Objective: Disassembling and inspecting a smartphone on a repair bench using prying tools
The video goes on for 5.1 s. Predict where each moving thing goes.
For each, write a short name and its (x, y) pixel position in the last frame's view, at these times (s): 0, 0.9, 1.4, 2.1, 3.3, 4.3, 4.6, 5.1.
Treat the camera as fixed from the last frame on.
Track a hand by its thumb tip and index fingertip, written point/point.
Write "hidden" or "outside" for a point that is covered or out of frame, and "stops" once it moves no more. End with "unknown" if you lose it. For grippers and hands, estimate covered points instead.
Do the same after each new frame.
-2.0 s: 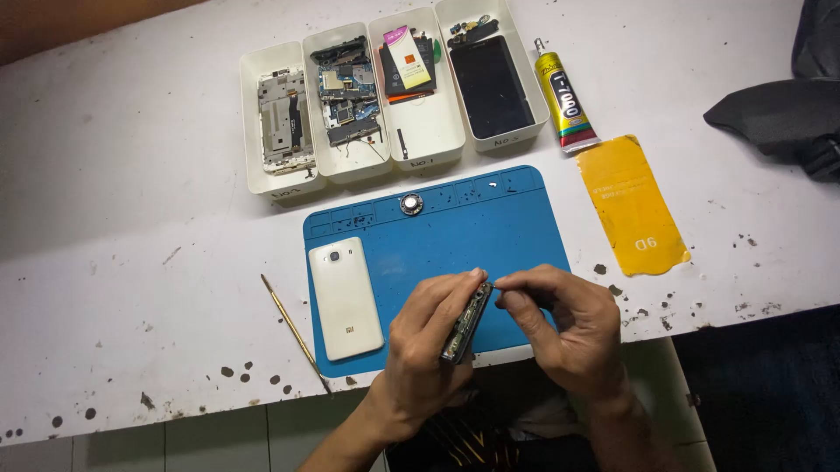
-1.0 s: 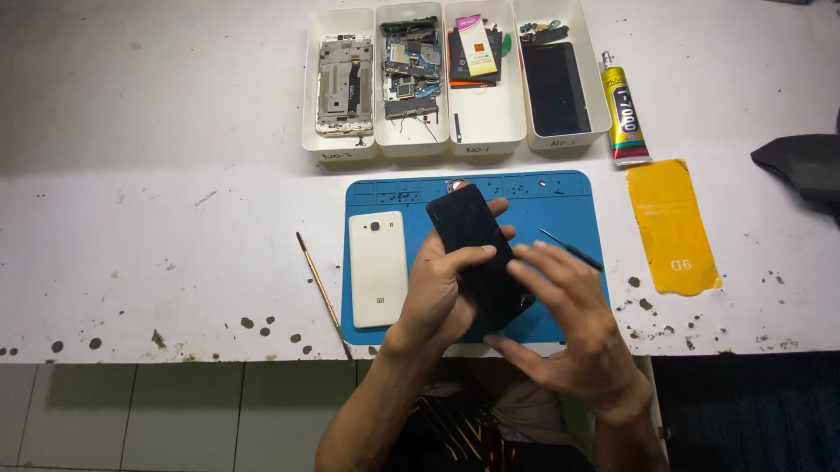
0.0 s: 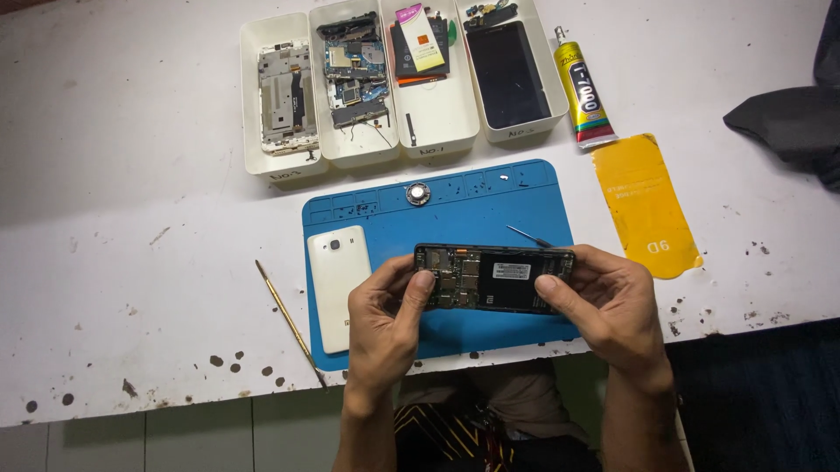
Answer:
black smartphone body: (495, 278) (487, 277) (480, 294) (472, 285) (463, 274) stops
left hand: (429, 276)/(439, 259) (442, 278)/(414, 233) (448, 264)/(432, 230) (448, 272)/(425, 227) (575, 395)/(570, 313) (374, 292)/(309, 236) (372, 293)/(310, 238) (376, 289)/(324, 234)
right hand: (538, 284)/(534, 269) (537, 297)/(540, 274) (492, 329)/(488, 322) (484, 361)/(504, 255) (655, 334)/(645, 239) (460, 307)/(466, 196) (462, 292)/(452, 219) (459, 289)/(455, 242)

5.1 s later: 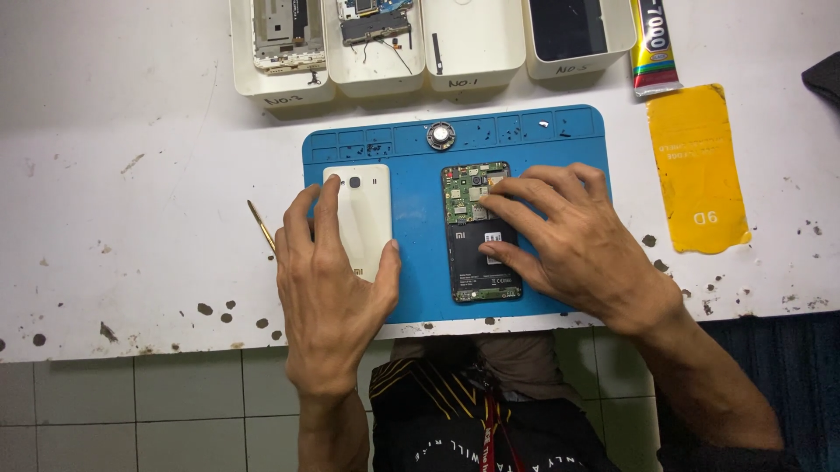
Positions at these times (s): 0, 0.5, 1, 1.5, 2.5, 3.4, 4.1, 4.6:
white phone back cover: (358, 227) (366, 221) (382, 222) (430, 221) (478, 250) (473, 236) (470, 229) (475, 237)
left hand: (388, 245)/(331, 177) (396, 244)/(342, 178) (405, 253)/(339, 179) (449, 246)/(395, 187) (454, 257)/(451, 235) (415, 266)/(436, 240) (421, 265)/(443, 240) (436, 246)/(448, 200)
right hand: (482, 251)/(483, 198) (505, 232)/(489, 205) (519, 228)/(510, 187) (468, 327)/(487, 149) (480, 312)/(492, 162) (503, 321)/(446, 168) (492, 317)/(446, 167) (494, 320)/(447, 172)

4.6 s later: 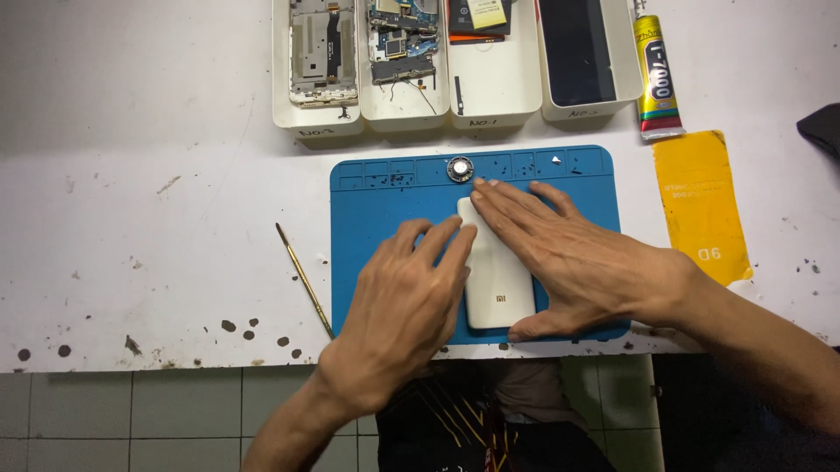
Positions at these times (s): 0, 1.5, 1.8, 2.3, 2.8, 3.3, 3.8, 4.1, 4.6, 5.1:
black smartphone body: hidden (520, 274) (524, 280) (531, 320) (559, 303) (546, 317) (532, 310) (540, 301) (545, 321) (543, 328)
white phone back cover: (496, 262) (530, 291) (535, 298) (542, 352) (579, 325) (557, 335) (542, 324) (550, 315) (555, 335) (553, 342)
left hand: (457, 269)/(470, 226) (538, 300)/(563, 283) (544, 308)/(562, 291) (552, 368)/(549, 341) (552, 360)/(567, 311) (534, 351)/(550, 316) (517, 337)/(538, 307) (513, 326)/(515, 302) (528, 334)/(536, 319) (525, 340)/(525, 324)
right hand: (509, 341)/(469, 200) (539, 292)/(529, 268) (553, 307)/(558, 279) (564, 363)/(564, 329) (664, 312)/(627, 285) (602, 342)/(585, 303) (590, 335)/(571, 302) (616, 331)/(601, 296) (550, 334)/(560, 322) (550, 346)/(550, 329)

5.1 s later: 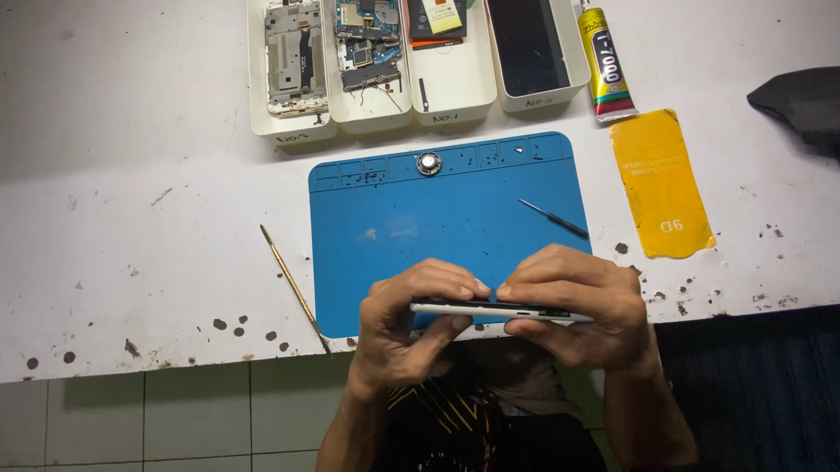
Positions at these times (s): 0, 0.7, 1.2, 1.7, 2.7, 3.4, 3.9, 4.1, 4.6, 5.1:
black smartphone body: (500, 305) (500, 320) (521, 308) (512, 299) (517, 305) (513, 296) (466, 265) (465, 263) (455, 272) (427, 262)
white phone back cover: (500, 313) (500, 328) (521, 315) (512, 307) (516, 313) (516, 304) (463, 265) (462, 263) (451, 279) (422, 270)
left hand: (475, 314)/(473, 298) (488, 330)/(470, 315) (450, 320)/(472, 299) (430, 317)/(453, 297) (502, 322)/(498, 299) (507, 313)/(506, 298) (426, 252)/(454, 253) (427, 247)/(437, 224) (420, 263)/(410, 212) (382, 245)/(386, 211)
right hand: (499, 318)/(497, 302) (500, 335)/(504, 309) (532, 328)/(527, 294) (541, 324)/(525, 278) (520, 328)/(519, 300) (543, 306)/(522, 288) (484, 302)/(488, 245) (472, 269)/(480, 257) (464, 298)/(464, 272) (461, 315)/(456, 275)

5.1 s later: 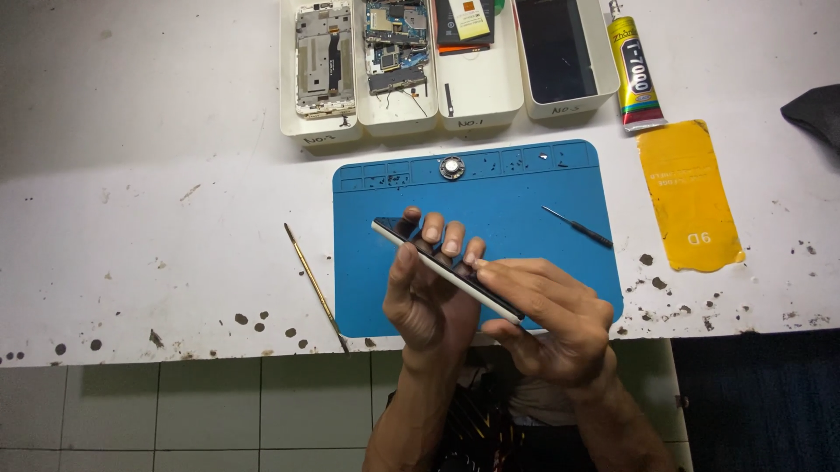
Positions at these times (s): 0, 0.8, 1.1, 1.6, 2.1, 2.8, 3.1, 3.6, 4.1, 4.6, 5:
black smartphone body: (450, 265) (513, 279) (522, 280) (492, 273) (464, 267) (440, 265) (479, 263) (332, 295) (231, 343) (439, 237) (472, 214)
white phone back cover: (445, 273) (508, 293) (518, 288) (487, 280) (461, 275) (439, 277) (477, 277) (339, 305) (241, 350) (443, 246) (475, 223)
gold metal pry tool: (316, 287) (316, 287) (316, 287) (316, 287) (316, 287) (316, 287) (316, 287) (316, 287) (316, 332) (606, 93) (606, 145)
left hand: (405, 247)/(409, 213) (492, 301)/(403, 200) (492, 285)/(498, 268) (449, 270)/(464, 263) (447, 283)/(435, 255) (425, 261)/(421, 217) (468, 301)/(336, 230) (332, 298)/(331, 269) (272, 321)/(219, 310) (419, 254)/(447, 229) (472, 233)/(485, 210)
right hand: (485, 319)/(480, 279) (510, 294)/(529, 271) (536, 323)/(520, 273) (497, 308)/(497, 265) (478, 284)/(473, 251) (492, 299)/(485, 281) (539, 294)/(530, 270) (413, 279)/(384, 260) (261, 295)/(277, 304) (611, 105)/(563, 108) (595, 199)/(557, 168)

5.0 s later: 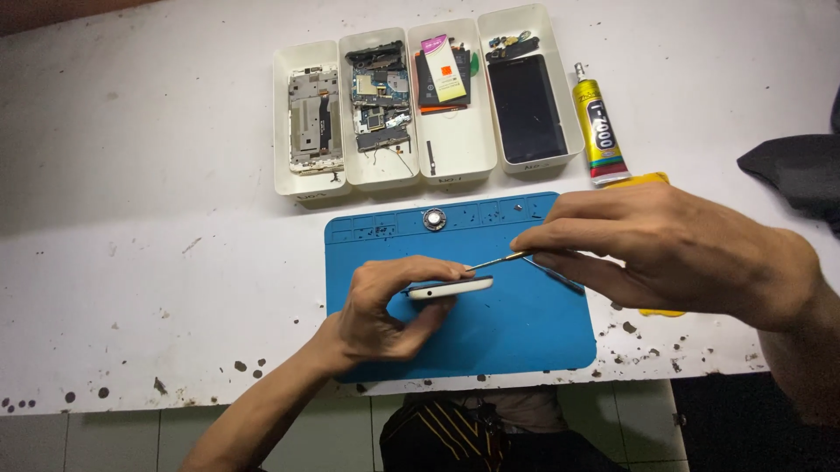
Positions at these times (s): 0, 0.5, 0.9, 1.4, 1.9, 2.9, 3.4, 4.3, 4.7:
black smartphone body: (448, 282) (421, 282) (425, 276) (427, 278) (431, 282) (418, 271) (386, 280) (402, 296) (403, 300)
white phone back cover: (450, 290) (425, 288) (431, 284) (432, 288) (437, 292) (412, 271) (380, 279) (397, 296) (398, 300)
gold metal pry tool: (545, 249) (527, 217) (548, 225) (549, 220) (538, 224) (538, 174) (507, 116) (497, 135) (492, 143)
left hand: (449, 298)/(458, 280) (451, 296)/(470, 263) (455, 285)/(469, 260) (456, 284)/(470, 256) (454, 287)/(472, 264) (402, 242)/(408, 185) (385, 213)/(407, 222) (399, 229)/(443, 221) (406, 234)/(449, 223)
right hand: (551, 273)/(516, 247) (490, 267)/(467, 243) (515, 265)/(467, 250) (519, 267)/(463, 245) (503, 262)/(449, 252) (526, 200)/(495, 168) (504, 119)/(487, 154) (454, 198)/(478, 159) (450, 201)/(474, 165)

